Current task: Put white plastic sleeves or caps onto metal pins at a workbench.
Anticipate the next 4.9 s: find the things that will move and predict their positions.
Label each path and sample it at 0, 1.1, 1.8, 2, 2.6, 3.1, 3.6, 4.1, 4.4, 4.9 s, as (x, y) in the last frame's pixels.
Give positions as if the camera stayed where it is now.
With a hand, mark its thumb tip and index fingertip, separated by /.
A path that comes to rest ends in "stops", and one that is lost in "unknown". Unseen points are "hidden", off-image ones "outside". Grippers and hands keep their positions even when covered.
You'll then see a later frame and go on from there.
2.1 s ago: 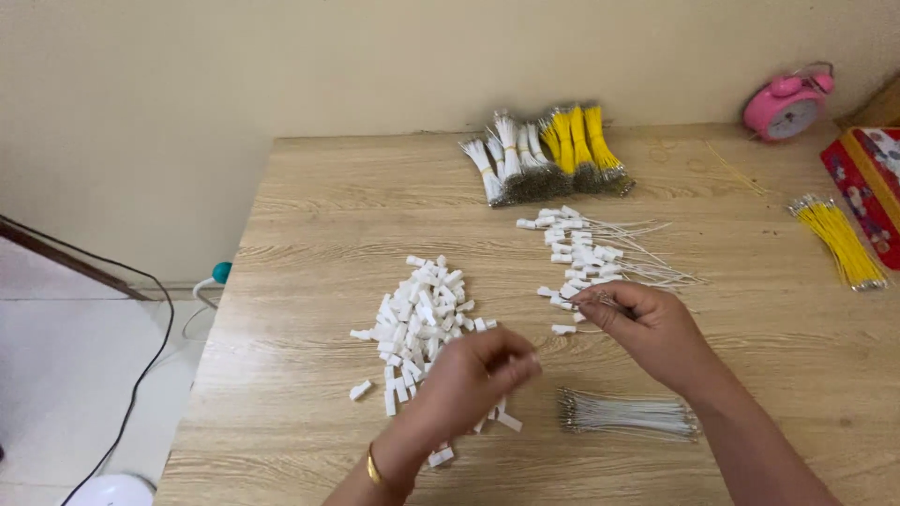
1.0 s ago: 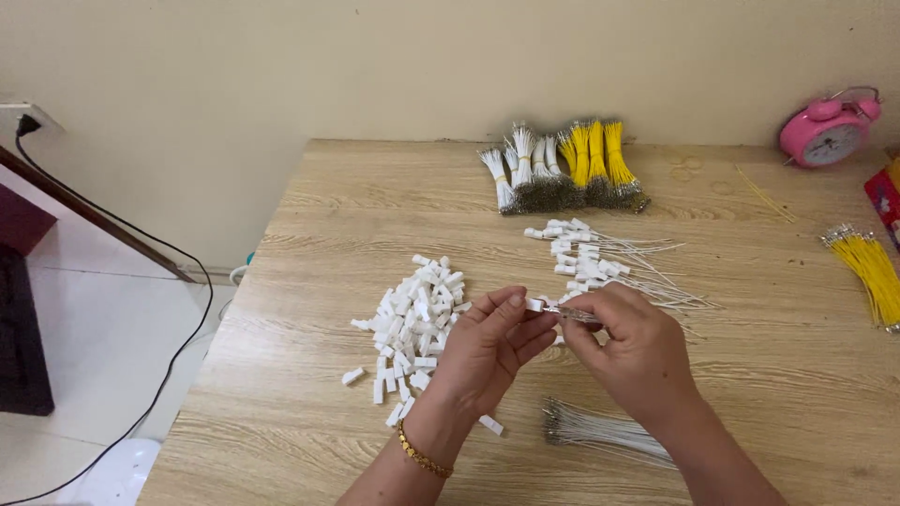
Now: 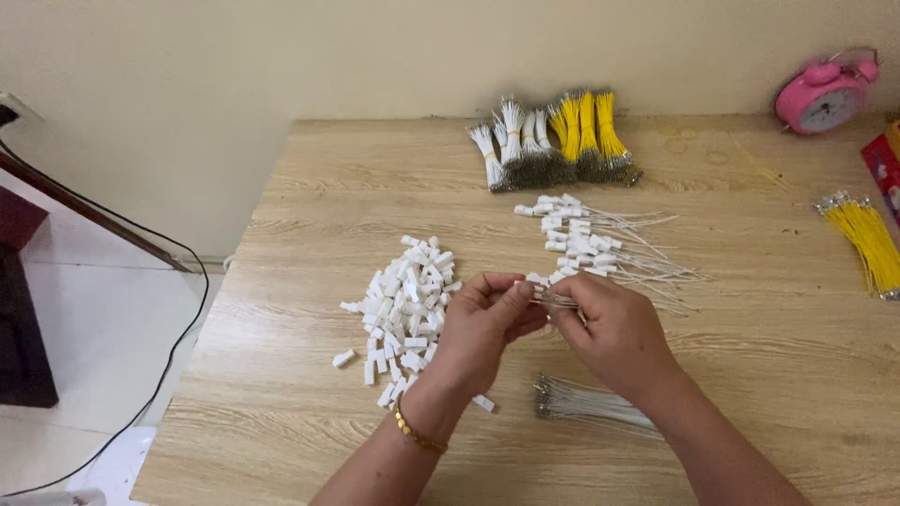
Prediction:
small bunch of white wires with metal pins: (560, 299) (592, 303) (586, 309) (590, 304) (592, 300) (590, 303) (593, 305) (583, 302) (575, 311) (585, 282)
left hand: (524, 287)/(519, 283) (498, 355)/(487, 344) (537, 307)/(546, 301) (538, 307)/(546, 302) (519, 288)/(532, 292) (521, 289)/(532, 290) (520, 288)/(530, 288) (529, 292)/(532, 301) (531, 293)/(532, 301) (493, 311)/(492, 292)
right hand: (557, 311)/(553, 303) (572, 313)/(570, 309) (566, 314)/(564, 316) (565, 315)/(564, 308) (564, 318)/(569, 305) (577, 313)/(571, 291) (573, 319)/(573, 309) (569, 317)/(565, 311) (563, 318)/(559, 319) (597, 294)/(584, 291)

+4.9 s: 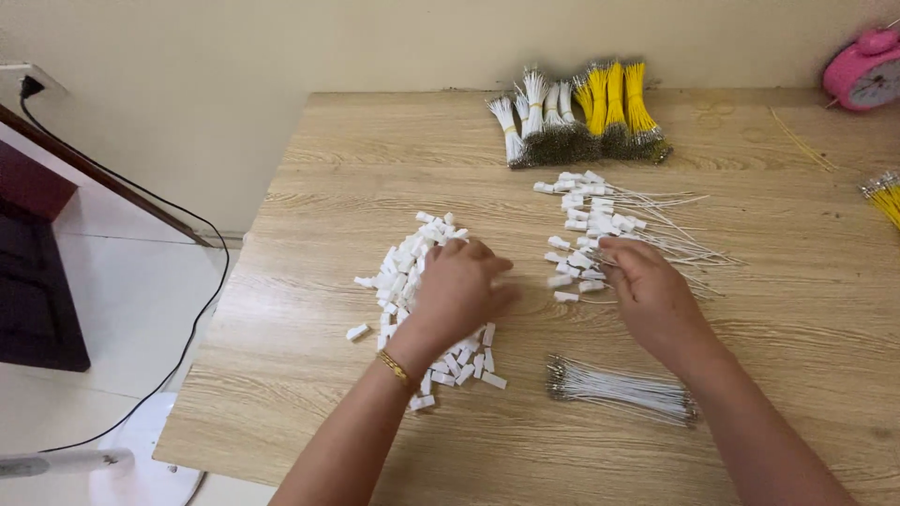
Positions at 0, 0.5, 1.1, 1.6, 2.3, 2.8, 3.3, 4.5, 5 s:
small bunch of white wires with metal pins: (602, 259) (607, 274) (602, 278) (614, 274) (597, 286) (589, 286) (576, 291) (607, 275) (610, 282)
left hand: (506, 287)/(505, 268) (495, 283)/(493, 275) (550, 274)/(556, 268) (543, 267)/(551, 256) (533, 264)/(537, 274) (532, 262)/(530, 277) (538, 262)/(532, 280) (526, 276)/(525, 250) (526, 256)/(532, 254)
right hand: (614, 271)/(600, 268) (591, 282)/(587, 278) (578, 281)/(574, 281) (585, 290)/(583, 279) (576, 290)/(580, 286) (579, 294)/(580, 290) (576, 296)/(574, 289) (588, 292)/(582, 285) (581, 293)/(581, 290)

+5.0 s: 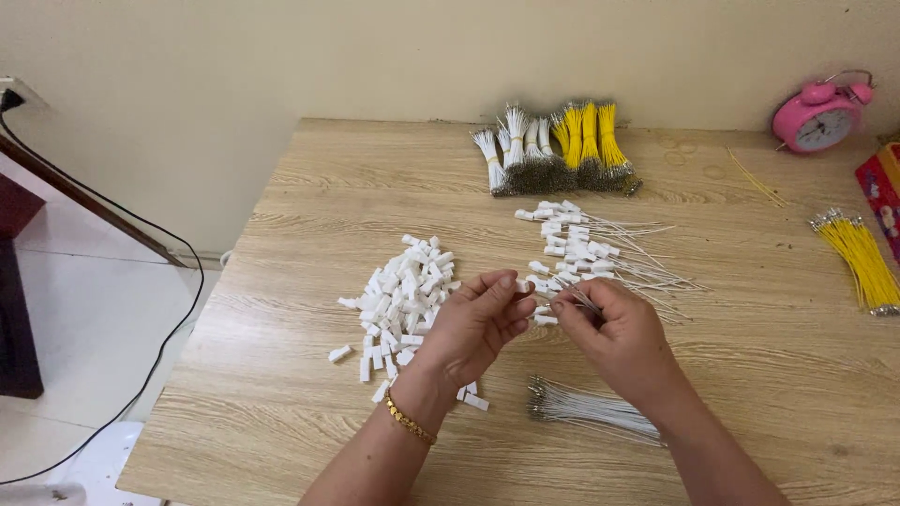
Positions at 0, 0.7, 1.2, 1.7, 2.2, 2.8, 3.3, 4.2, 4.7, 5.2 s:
small bunch of white wires with metal pins: (585, 302) (586, 298) (578, 299) (564, 305) (563, 311) (587, 276) (593, 278) (571, 288) (568, 294) (551, 308)
white plastic sleeve: (522, 287) (529, 288) (531, 294) (535, 299) (537, 302) hidden hidden hidden hidden hidden
white plastic sleeve: hidden hidden hidden hidden hidden hidden (471, 312) (533, 275) (533, 283) (536, 296)
left hand: (507, 277)/(512, 275) (517, 292)/(520, 274) (520, 299)/(524, 276) (518, 292)/(527, 289) (524, 294)/(527, 298) (481, 323)/(470, 308) (493, 316)/(492, 304) (520, 277)/(526, 257) (522, 287)/(528, 269) (523, 295)/(528, 282)
right hand: (559, 312)/(559, 310) (565, 304)/(565, 302) (561, 307)/(564, 305) (556, 311)/(554, 308) (557, 316)/(556, 320) (592, 285)/(582, 279) (568, 291)/(564, 285) (564, 291)/(562, 287) (560, 304)/(563, 302) (551, 311)/(552, 309)

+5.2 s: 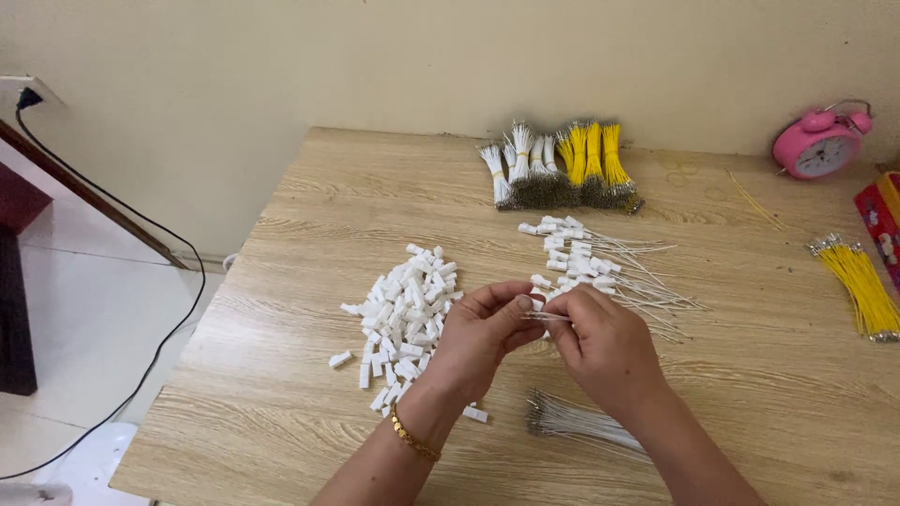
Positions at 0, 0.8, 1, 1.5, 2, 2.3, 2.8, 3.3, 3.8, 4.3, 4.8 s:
small bunch of white wires with metal pins: (551, 316) (578, 314) (576, 313) (588, 313) (589, 313) (577, 321) (566, 316) (588, 295) (583, 314) (588, 306) (582, 311)
left hand: (524, 302)/(528, 289) (502, 330)/(505, 321) (535, 316)/(542, 308) (542, 312)/(555, 310) (528, 304)/(540, 293) (533, 308)/(538, 304) (528, 298)/(532, 299) (486, 393)/(484, 375) (482, 380)/(475, 375) (514, 279)/(529, 275) (517, 283)/(532, 284)
right hand: (550, 319)/(552, 316) (570, 318)/(567, 317) (562, 324)/(561, 321) (564, 320)/(560, 316) (569, 326)/(566, 321) (564, 328)/(561, 324) (556, 324)/(557, 321) (591, 301)/(581, 295) (573, 320)/(573, 317) (573, 315)/(567, 308) (576, 321)/(574, 315)

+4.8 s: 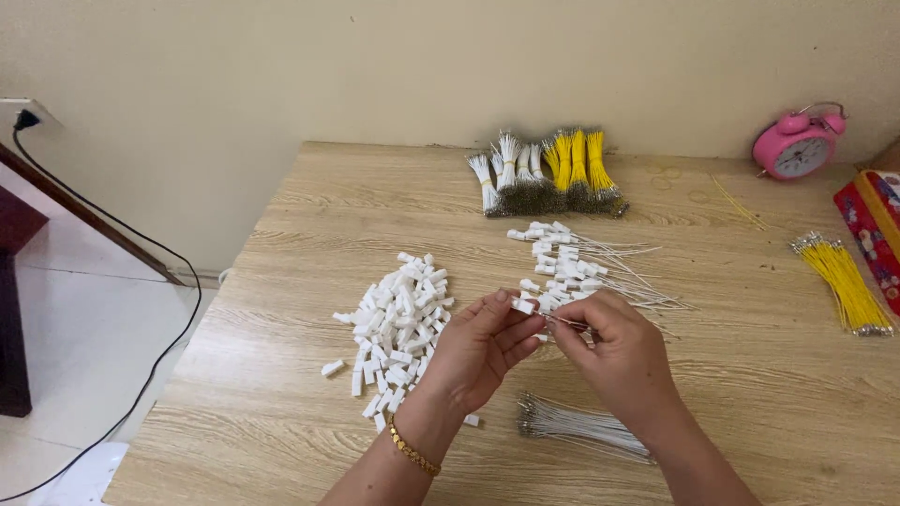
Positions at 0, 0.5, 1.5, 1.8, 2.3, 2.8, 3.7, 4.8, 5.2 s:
white plastic sleeve: (471, 419) (471, 419) (466, 409) (494, 323) (515, 323) (517, 324) (524, 328) (523, 328) (555, 298)
white wire with metal pin: hidden hidden hidden (562, 323) (550, 327) (546, 326) (549, 329) (549, 336) hidden
left hand: (502, 294)/(516, 295) (505, 301)/(513, 304) (465, 415)/(466, 405) (493, 336)/(505, 316) (503, 313)/(525, 305) (496, 307)/(525, 314) (504, 312)/(527, 316) (508, 315)/(525, 321) (451, 329)/(436, 283)
right hand: (559, 331)/(558, 324) (550, 331)/(545, 321) (584, 299)/(576, 286) (569, 324)/(568, 326) (552, 340)/(545, 332) (554, 336)/(550, 335) (554, 336)/(550, 335) (543, 341)/(544, 340) (572, 310)/(568, 311)

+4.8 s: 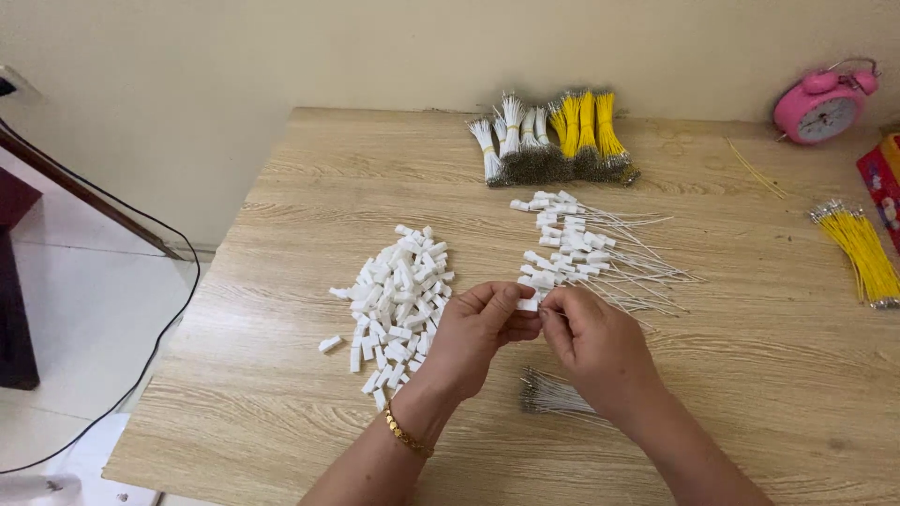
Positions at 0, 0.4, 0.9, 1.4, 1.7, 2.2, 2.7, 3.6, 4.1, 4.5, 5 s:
white plastic sleeve: (527, 302) (561, 272) hidden hidden hidden hidden hidden hidden hidden hidden hidden
white plastic sleeve: (330, 343) (330, 343) (346, 357) (349, 356) (409, 316) (531, 281) (558, 259) (541, 267) (545, 267) (559, 264) (557, 266)
small bunch of white wires with metal pins: hidden hidden (564, 387) (570, 355) (579, 332) (599, 275) (599, 245) (601, 262) (597, 263) (593, 265) (587, 266)
left hand: (513, 290)/(530, 296) (454, 304)/(438, 257) (340, 348)/(341, 332) (335, 358)/(340, 343) (401, 328)/(413, 313) (533, 284)/(536, 262) (544, 254)/(553, 253) (542, 280)/(549, 259) (544, 281)/(552, 261) (557, 280)/(565, 259) (556, 278)/(564, 258)
right hand: (548, 316)/(549, 315) (578, 284)/(574, 285) (562, 405)/(565, 381) (572, 366)/(579, 370) (583, 345)/(574, 351) (584, 288)/(582, 289) (576, 263)/(569, 262) (580, 281)/(586, 282) (579, 282)/(583, 278) stops

